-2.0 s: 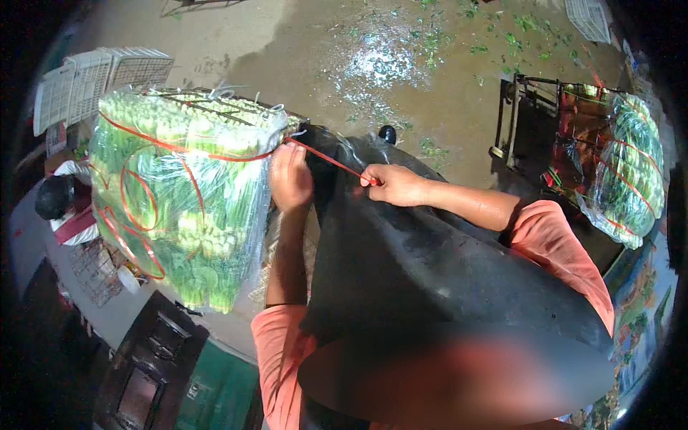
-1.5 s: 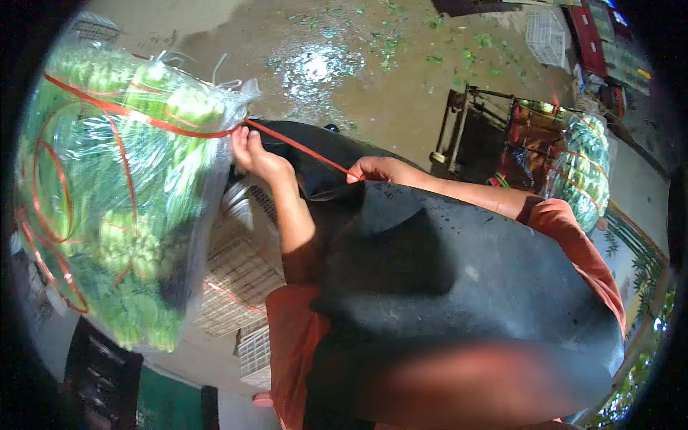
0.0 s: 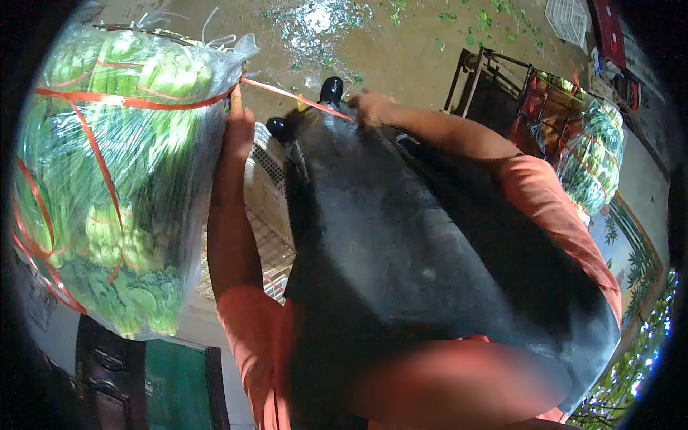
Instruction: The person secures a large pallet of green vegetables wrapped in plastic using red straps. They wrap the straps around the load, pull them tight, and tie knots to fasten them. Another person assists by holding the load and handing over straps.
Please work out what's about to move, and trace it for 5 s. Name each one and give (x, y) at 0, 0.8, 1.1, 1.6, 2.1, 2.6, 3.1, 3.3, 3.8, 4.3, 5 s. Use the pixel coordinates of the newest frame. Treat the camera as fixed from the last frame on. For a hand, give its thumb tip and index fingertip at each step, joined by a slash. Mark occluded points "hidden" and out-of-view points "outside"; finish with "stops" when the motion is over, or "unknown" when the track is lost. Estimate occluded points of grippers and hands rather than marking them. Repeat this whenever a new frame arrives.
red plastic strap: (177, 106) (159, 102) (140, 120) (135, 125) (144, 111) (149, 111) (152, 113) (146, 113) (91, 73) (160, 116) (160, 116)
red plastic strap: (97, 156) (97, 156) (97, 156) (97, 156) (97, 156) (97, 156) (97, 156) (97, 156) (97, 156) (50, 236) (164, 189)
left hand: (247, 106)/(236, 79) (248, 108)/(253, 103) (244, 113)/(232, 98) (245, 120)/(240, 113) (257, 103)/(245, 82) (253, 116)/(237, 91) (251, 115)/(236, 86) (253, 115)/(241, 86) (196, 186)/(179, 164) (78, 242)/(69, 239) (253, 213)/(258, 207)
right hand: (357, 117)/(352, 109) (230, 105)/(227, 98) (227, 98)/(236, 87) (226, 101)/(231, 90) (250, 91)/(247, 81) (245, 85)/(244, 82) (262, 81)/(264, 74) (268, 84)/(268, 78) (301, 97)/(311, 91) (356, 96)/(361, 89) (269, 168)/(287, 171)

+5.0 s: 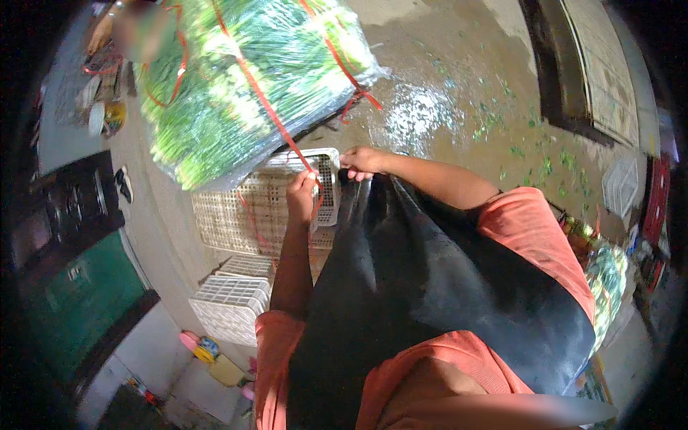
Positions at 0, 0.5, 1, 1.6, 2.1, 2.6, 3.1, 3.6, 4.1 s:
red plastic strap: (271, 113) (261, 117) (240, 103) (232, 105) (237, 99) (240, 100) (249, 93) (251, 102) (260, 101)
left hand: (310, 174)/(315, 175) (303, 154)/(306, 157) (294, 153)/(297, 155) (287, 152)/(290, 154) (290, 145)/(293, 146) (290, 137)/(294, 136) (299, 138)/(304, 132) (291, 140)/(298, 140) (283, 148)/(288, 144)
right hand: (340, 158)/(348, 170) (367, 161)/(369, 162) (314, 125)/(312, 127) (312, 117)/(311, 116) (310, 125)/(316, 129) (305, 198)/(303, 192) (345, 151)/(345, 150) (327, 174)/(327, 167) (280, 112)/(265, 83)

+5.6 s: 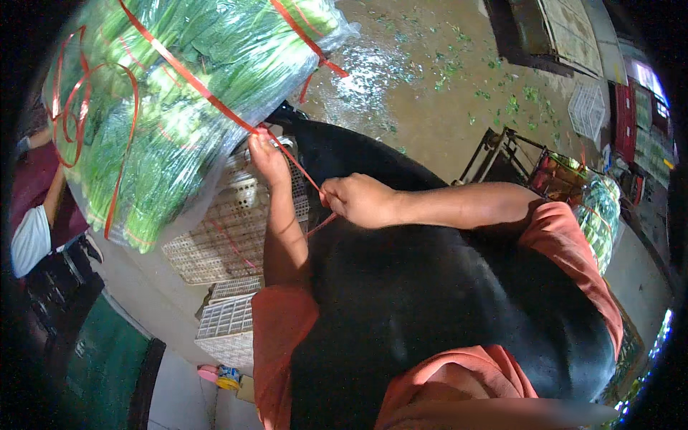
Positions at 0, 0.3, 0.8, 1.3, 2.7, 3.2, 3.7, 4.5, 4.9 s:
red plastic strap: (220, 105) (225, 111) (228, 109) (231, 110) (248, 107) (235, 81) (186, 53) stops
red plastic strap: (131, 134) (131, 134) (131, 134) (131, 134) (131, 134) (131, 134) (131, 134) (109, 192) (121, 208)
left hand: (262, 136)/(265, 133) (260, 131)/(264, 128) (259, 132)/(259, 126) (260, 147)/(256, 123) (263, 140)/(261, 119) (263, 147)/(258, 125) (261, 159)/(255, 137) (277, 276)/(276, 277) (258, 285)/(248, 281)
right hand: (332, 203)/(334, 205) (355, 207)/(353, 208) (367, 209)/(364, 207) (371, 206)/(363, 201) (258, 122)/(270, 115) (291, 130)/(288, 124) (307, 149)/(312, 145) (191, 243)/(181, 236) (137, 172)/(108, 150)

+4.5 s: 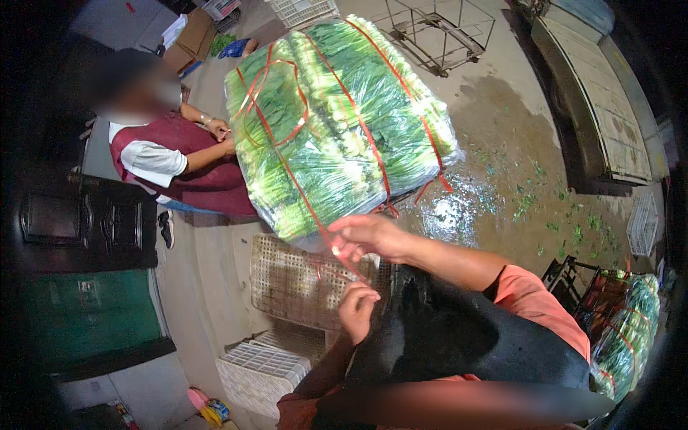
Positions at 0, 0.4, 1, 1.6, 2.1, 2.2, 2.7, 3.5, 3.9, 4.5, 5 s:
red plastic strap: (299, 118) (299, 118) (335, 154) (363, 167) (346, 179) (345, 166) (344, 167) (329, 159) (313, 170) stops
red plastic strap: (290, 177) (283, 196) (300, 209) (284, 189) (278, 169) stops
left hand: (374, 296)/(374, 295) (344, 311)/(338, 304) (333, 294)/(330, 287) (337, 293)/(335, 284) (326, 286)/(320, 283) (325, 284)/(318, 280) (302, 230)/(308, 205) (289, 224)/(294, 199) stops
right hand: (345, 231)/(331, 230) (315, 181)/(304, 155) (387, 214)/(384, 203) (425, 269)/(416, 262) (404, 275)/(397, 270) (404, 265)/(400, 261) (388, 279)/(384, 280) (390, 241)/(389, 239) (381, 248)/(382, 253) (352, 213)/(354, 210) (358, 207)/(355, 211)

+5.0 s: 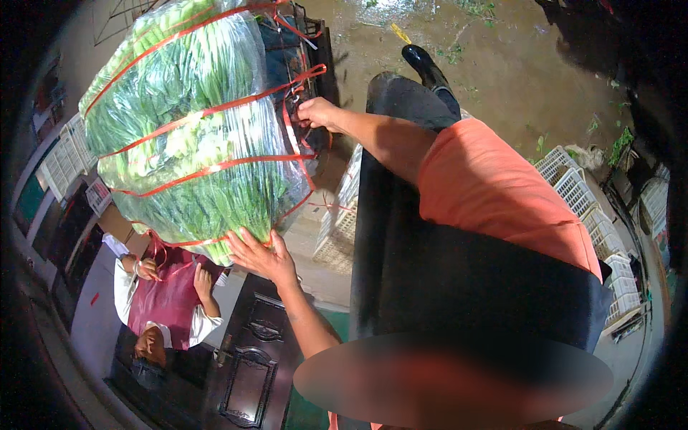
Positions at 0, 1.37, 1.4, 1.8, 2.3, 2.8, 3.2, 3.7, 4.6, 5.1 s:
red plastic strap: (226, 164) (232, 162) (232, 166) (221, 166) (211, 162) (187, 163) (180, 172) (180, 171) (202, 175) (237, 163)
left hand: (271, 232)/(241, 228) (246, 183)/(213, 175) (243, 175)/(210, 168) (255, 149)/(223, 142) (229, 158)/(201, 148) (112, 187)/(111, 186) (114, 174)/(122, 169) (109, 183)/(112, 184) (219, 131)/(187, 136) (337, 116)/(323, 109)
right hand: (294, 116)/(298, 120) (360, 97)/(357, 93) (366, 111)/(363, 106) (365, 121)/(375, 120) (356, 78)/(365, 76) (342, 71)/(346, 80) (338, 77)/(348, 71) (311, 79)/(322, 69) (391, 97)/(391, 99) (415, 90)/(418, 97)

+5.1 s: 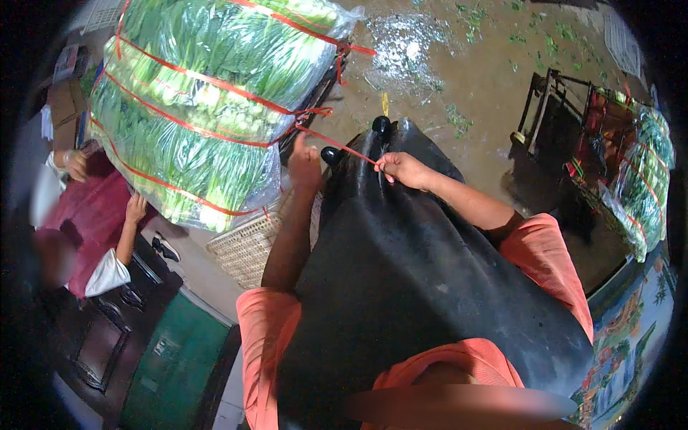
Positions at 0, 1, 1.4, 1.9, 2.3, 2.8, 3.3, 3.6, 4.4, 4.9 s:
red plastic strap: (231, 140) (232, 118) (228, 115) (224, 116) (214, 124) (213, 129) (220, 102) (203, 118) stops
left hand: (315, 151)/(307, 139) (302, 161)/(302, 136) (305, 156)/(304, 133) (307, 155)/(307, 134) (305, 155)/(302, 140) (305, 161)/(300, 139) (311, 194)/(296, 163) (265, 255)/(266, 243) (227, 221)/(211, 221) (215, 219)/(211, 202)
right hand: (380, 166)/(378, 172) (349, 218)/(346, 214) (308, 157)/(320, 140) (302, 142)/(302, 136) (296, 143)/(302, 134) (308, 143)/(310, 136) (331, 146)/(332, 142) (254, 206)/(265, 193) (249, 229)/(250, 225) (316, 195)/(320, 195)

